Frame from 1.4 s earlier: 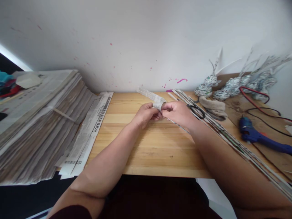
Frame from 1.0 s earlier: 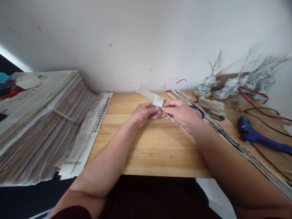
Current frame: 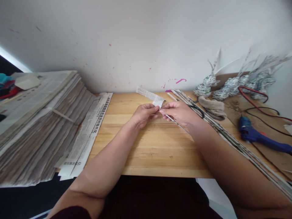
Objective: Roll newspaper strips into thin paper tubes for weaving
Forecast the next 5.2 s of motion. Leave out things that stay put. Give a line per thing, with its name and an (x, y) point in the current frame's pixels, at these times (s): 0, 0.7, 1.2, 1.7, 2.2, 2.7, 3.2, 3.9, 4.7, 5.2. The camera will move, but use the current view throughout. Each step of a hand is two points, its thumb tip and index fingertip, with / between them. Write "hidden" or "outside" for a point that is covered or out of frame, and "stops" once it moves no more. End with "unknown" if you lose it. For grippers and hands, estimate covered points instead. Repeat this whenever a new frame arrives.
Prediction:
left hand: (162, 107)/(157, 110) (163, 107)/(158, 110) (162, 107)/(157, 108) (161, 107)/(157, 108) (156, 105)/(155, 105) (155, 105)/(154, 105) (156, 105)/(154, 106) (155, 104)/(154, 105) (153, 102)/(154, 103) (153, 102)/(154, 103)
right hand: (159, 112)/(162, 111) (159, 112)/(164, 111) (158, 113)/(163, 112) (159, 113)/(163, 113) (159, 112)/(159, 109) (160, 111)/(159, 110) (158, 112)/(159, 114) (159, 113)/(160, 113) (158, 114)/(159, 114) (160, 110)/(160, 118)

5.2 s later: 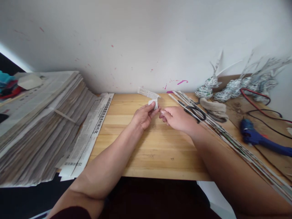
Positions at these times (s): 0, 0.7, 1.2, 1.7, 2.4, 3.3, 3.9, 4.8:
right hand: (162, 111)/(161, 119) (161, 112)/(162, 117) (162, 111)/(162, 119) (162, 112)/(164, 119) (159, 115)/(162, 117) (159, 116)/(164, 119) (161, 113)/(162, 120) (158, 116)/(161, 118)

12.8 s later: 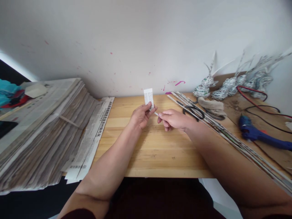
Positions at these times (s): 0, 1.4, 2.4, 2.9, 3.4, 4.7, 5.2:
partly rolled newspaper strip tube: (152, 107) (152, 110) (152, 111) (153, 110) (155, 112) stops

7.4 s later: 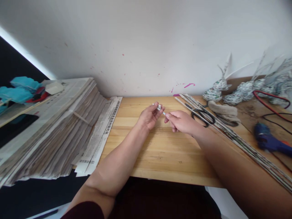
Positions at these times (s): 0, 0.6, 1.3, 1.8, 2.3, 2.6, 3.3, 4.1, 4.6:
partly rolled newspaper strip tube: (164, 114) (165, 112) (167, 113) (169, 113) (168, 113) (166, 112) (170, 113) (180, 121) (183, 124)
left hand: (157, 103)/(158, 104) (159, 104)/(158, 104) (161, 105)/(161, 103) (162, 106)/(161, 102) (161, 106)/(160, 103) (164, 107)/(163, 104) (169, 111)/(169, 103) (174, 114)/(172, 110) (173, 114)/(172, 111)
right hand: (166, 114)/(166, 122) (166, 114)/(169, 118) (168, 112)/(168, 120) (168, 111)/(168, 119) (167, 113)/(171, 121) (166, 111)/(168, 108) (171, 111)/(168, 110) (171, 110)/(170, 110) (173, 113)/(171, 111)

